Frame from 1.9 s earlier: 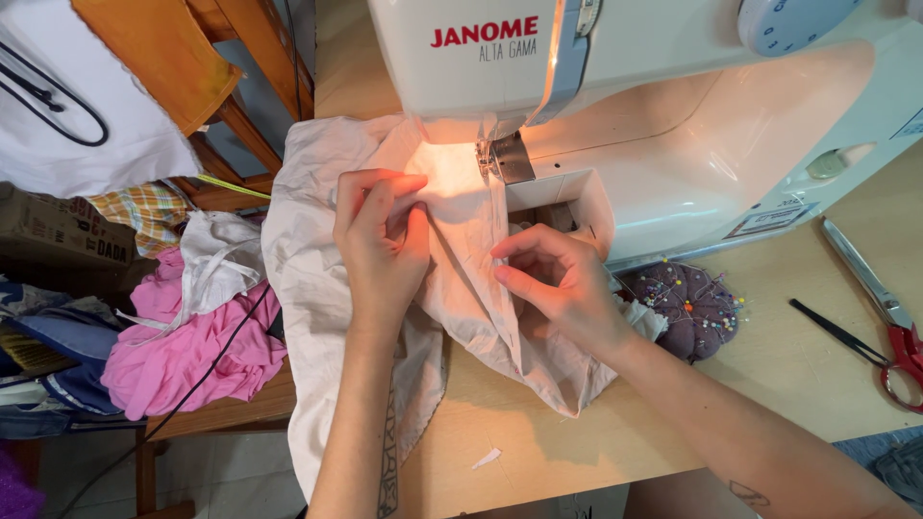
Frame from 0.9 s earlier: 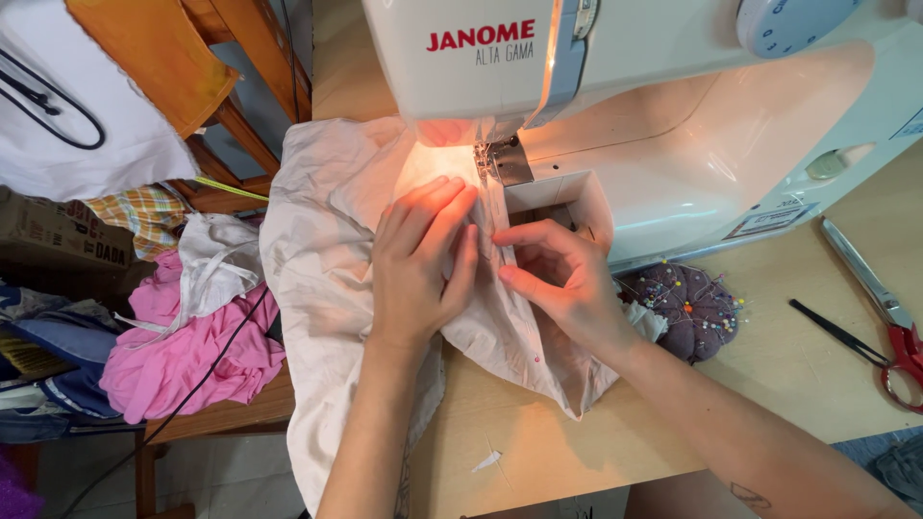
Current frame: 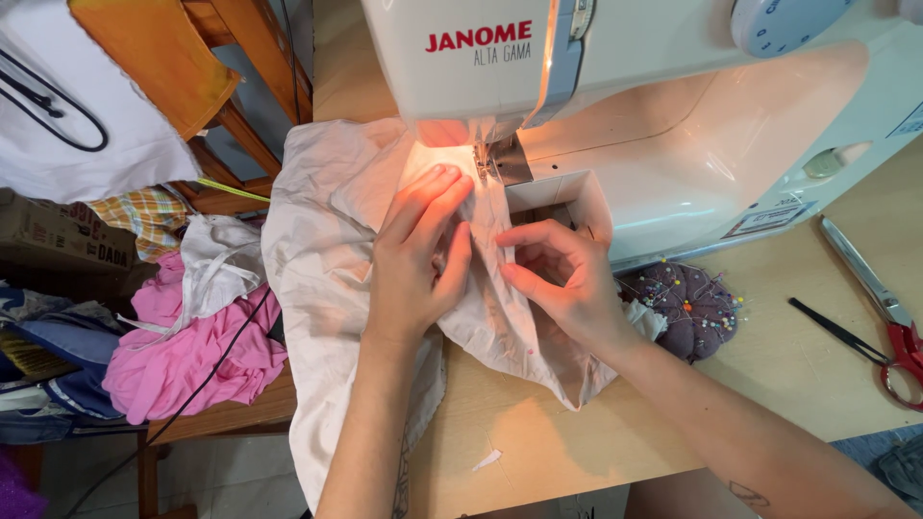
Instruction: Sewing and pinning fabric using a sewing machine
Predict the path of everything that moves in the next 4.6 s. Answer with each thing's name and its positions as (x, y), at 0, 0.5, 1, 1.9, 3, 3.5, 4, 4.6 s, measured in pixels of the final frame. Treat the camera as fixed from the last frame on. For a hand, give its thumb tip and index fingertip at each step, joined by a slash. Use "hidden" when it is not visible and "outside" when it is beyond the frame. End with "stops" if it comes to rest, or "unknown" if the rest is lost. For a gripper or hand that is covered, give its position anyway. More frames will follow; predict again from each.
white fabric garment: (411, 267) (412, 268) (409, 267) (471, 245) (447, 280) (437, 268) (367, 275) (366, 269)
sewing pin: (500, 259) (499, 252) (542, 220) (666, 292) hidden hidden hidden hidden
left hand: (465, 219)/(470, 181) (495, 234)/(468, 174) (504, 246)/(470, 176) (520, 260)/(474, 175) (437, 264)/(424, 175) (416, 235)/(401, 193) (508, 235)/(470, 172) (502, 233)/(473, 182)
right hand: (501, 269)/(501, 243) (506, 260)/(505, 248) (554, 219)/(551, 215) (673, 289)/(703, 298) (497, 330)/(511, 313) (483, 339)/(498, 321) (494, 326)/(509, 310) (495, 329)/(494, 257)

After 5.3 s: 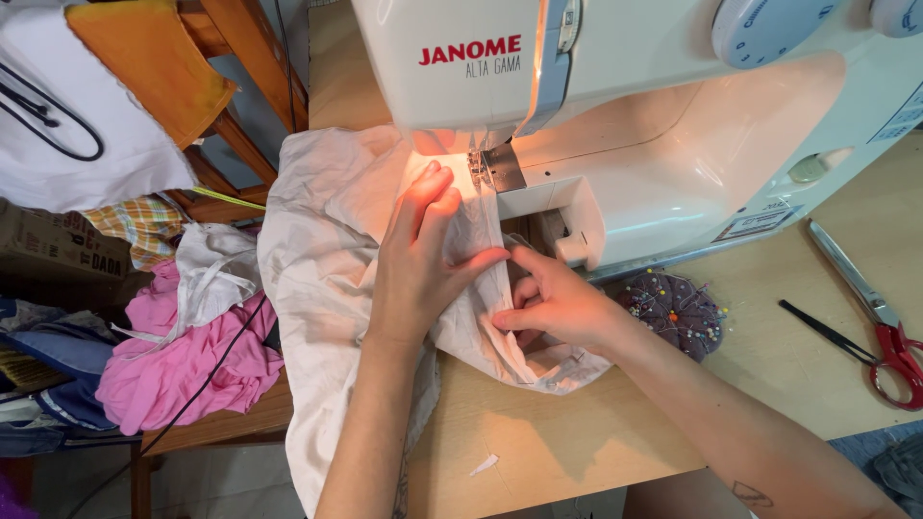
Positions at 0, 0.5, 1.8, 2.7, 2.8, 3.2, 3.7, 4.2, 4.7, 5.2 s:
white fabric garment: (363, 274) (359, 273) (361, 270) (361, 271) (361, 272) (440, 261) (436, 269) (372, 274) (419, 268) (393, 264)
left hand: (511, 249)/(458, 197) (505, 247)/(453, 190) (506, 235)/(449, 167) (501, 226)/(445, 160) (500, 225)/(447, 160) (468, 292)/(411, 164) (427, 243)/(385, 153) (516, 306)/(503, 265) (549, 336)/(534, 349) (523, 257)/(511, 264)
right hand: (495, 327)/(491, 267) (493, 320)/(492, 267) (498, 297)/(518, 288) (499, 288)/(497, 279) (500, 284)/(499, 275) (505, 280)/(504, 270) (500, 291)/(498, 280) (520, 271)/(500, 271) (659, 159)/(666, 173) (628, 179)/(638, 188)

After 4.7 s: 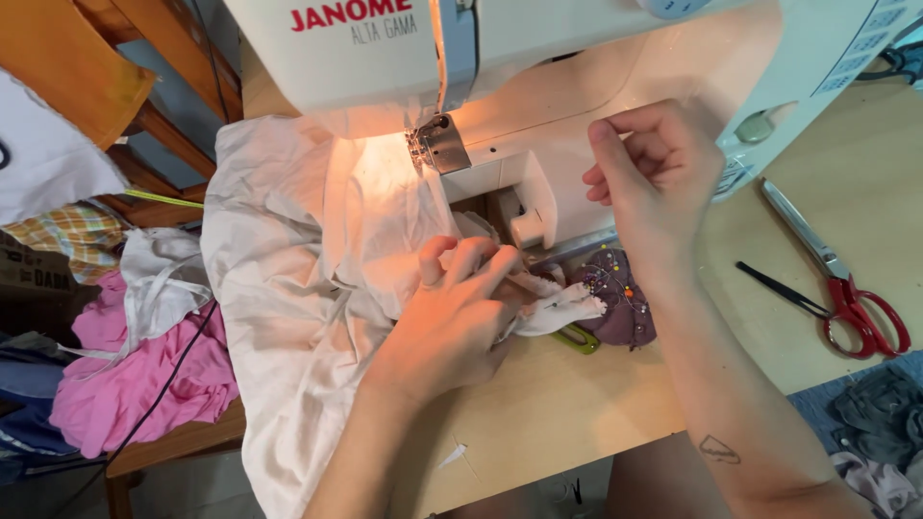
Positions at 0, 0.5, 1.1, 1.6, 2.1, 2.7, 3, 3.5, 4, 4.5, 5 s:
white fabric garment: (361, 259) (322, 260) (385, 257) (365, 257) (381, 261) (376, 280) (392, 284) (315, 281) (313, 277) (305, 279) (389, 289)
left hand: (502, 319)/(488, 334) (464, 240)/(451, 248) (389, 294)/(386, 285) (403, 254)/(407, 236) (389, 274)/(400, 217) (363, 246)/(356, 224) (349, 247)/(366, 216) (454, 209)/(396, 152) (452, 208)/(400, 170) (444, 206)/(392, 164) (420, 216)/(383, 155)
right hand: (597, 125)/(605, 139) (567, 149)/(578, 158) (456, 286)/(437, 197) (444, 345)/(460, 377) (440, 280)/(432, 252) (450, 279)/(450, 278) (455, 270)/(449, 266) (456, 269)/(450, 265) (468, 266)/(463, 262) (456, 265)/(450, 260) (454, 269)/(442, 265)

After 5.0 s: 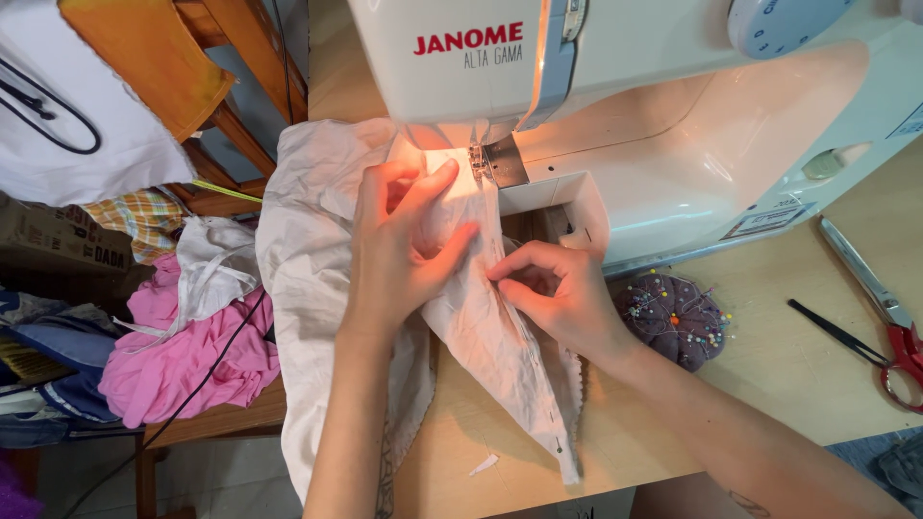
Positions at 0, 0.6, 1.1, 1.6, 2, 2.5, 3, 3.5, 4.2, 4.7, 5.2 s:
white fabric garment: (440, 296) (422, 277) (416, 274) (418, 269) (417, 270) (436, 268) (403, 275) (400, 273) (396, 270) stops
left hand: (476, 227)/(449, 168) (408, 248)/(378, 157) (400, 224)/(368, 166) (412, 212)/(386, 171) (407, 200)/(384, 176) (409, 238)/(443, 189) (451, 230)/(467, 192) (454, 221)/(464, 185) (455, 218)/(455, 203) (461, 222)/(450, 193) (446, 212)/(446, 185)
right hand: (503, 282)/(492, 277) (505, 282)/(491, 271) (497, 292)/(484, 265) (505, 286)/(495, 251) (500, 291)/(488, 245) (499, 288)/(488, 246) (501, 285)/(491, 249) (500, 282)/(490, 239) (500, 279)/(491, 229) (502, 271)/(493, 242) (498, 269)/(500, 252)

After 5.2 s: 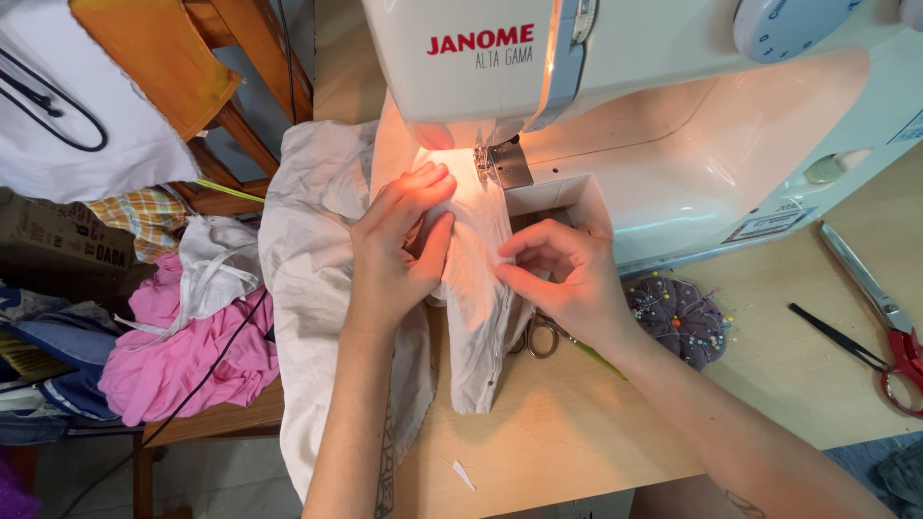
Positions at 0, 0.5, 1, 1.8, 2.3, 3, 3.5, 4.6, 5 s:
white fabric garment: (397, 267) (397, 269) (395, 267) (417, 266) (412, 267) (408, 273) (402, 273) (364, 260) (363, 261)
pink-headed sewing pin: (498, 259) (500, 263) (526, 247) (647, 295) (639, 303) hidden hidden hidden hidden
left hand: (451, 213)/(451, 186) (443, 197)/(451, 177) (450, 202)/(448, 177) (471, 218)/(453, 187) (471, 217)/(453, 188) (460, 244)/(446, 181) (412, 236)/(427, 194) (507, 229)/(457, 186) (504, 223)/(457, 183)
right hand: (502, 269)/(504, 252) (506, 264)/(513, 260) (536, 237)/(543, 238) (666, 291)/(673, 302) (649, 298)/(661, 312) (510, 286)/(514, 266) (505, 285)/(503, 280) stops

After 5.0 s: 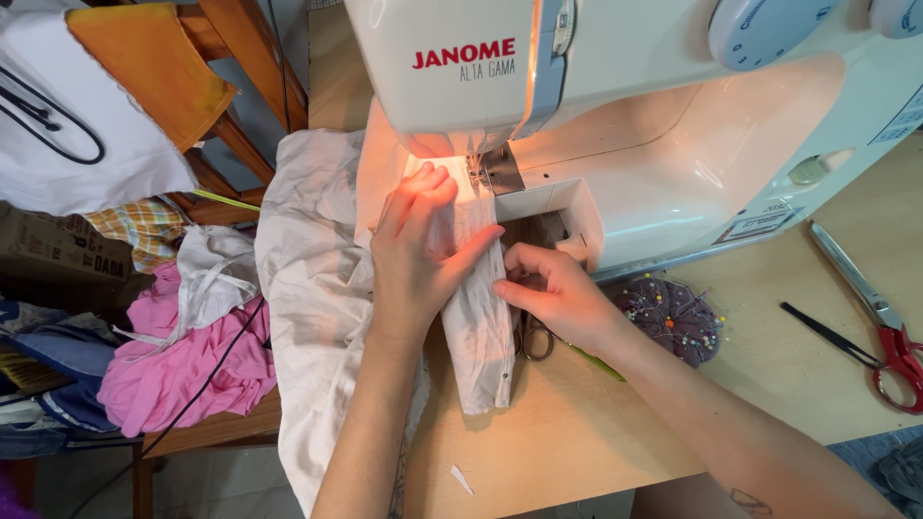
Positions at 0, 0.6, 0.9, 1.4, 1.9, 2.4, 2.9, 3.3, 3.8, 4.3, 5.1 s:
left hand: (499, 227)/(452, 188) (494, 227)/(453, 179) (471, 227)/(462, 204) (455, 225)/(451, 188) (446, 217)/(445, 174) (448, 227)/(455, 209) (449, 223)/(450, 199) (452, 220)/(448, 191) (453, 220)/(449, 187) (450, 220)/(446, 186) (456, 250)/(460, 200)
right hand: (495, 288)/(498, 286) (499, 281)/(512, 275) (498, 279)/(495, 272) (501, 275)/(491, 273) (500, 283)/(483, 267) (498, 291)/(481, 263) (496, 289)/(484, 258) (494, 291)/(481, 249) (499, 285)/(487, 250) (504, 293)/(487, 260) (506, 296)/(488, 259)

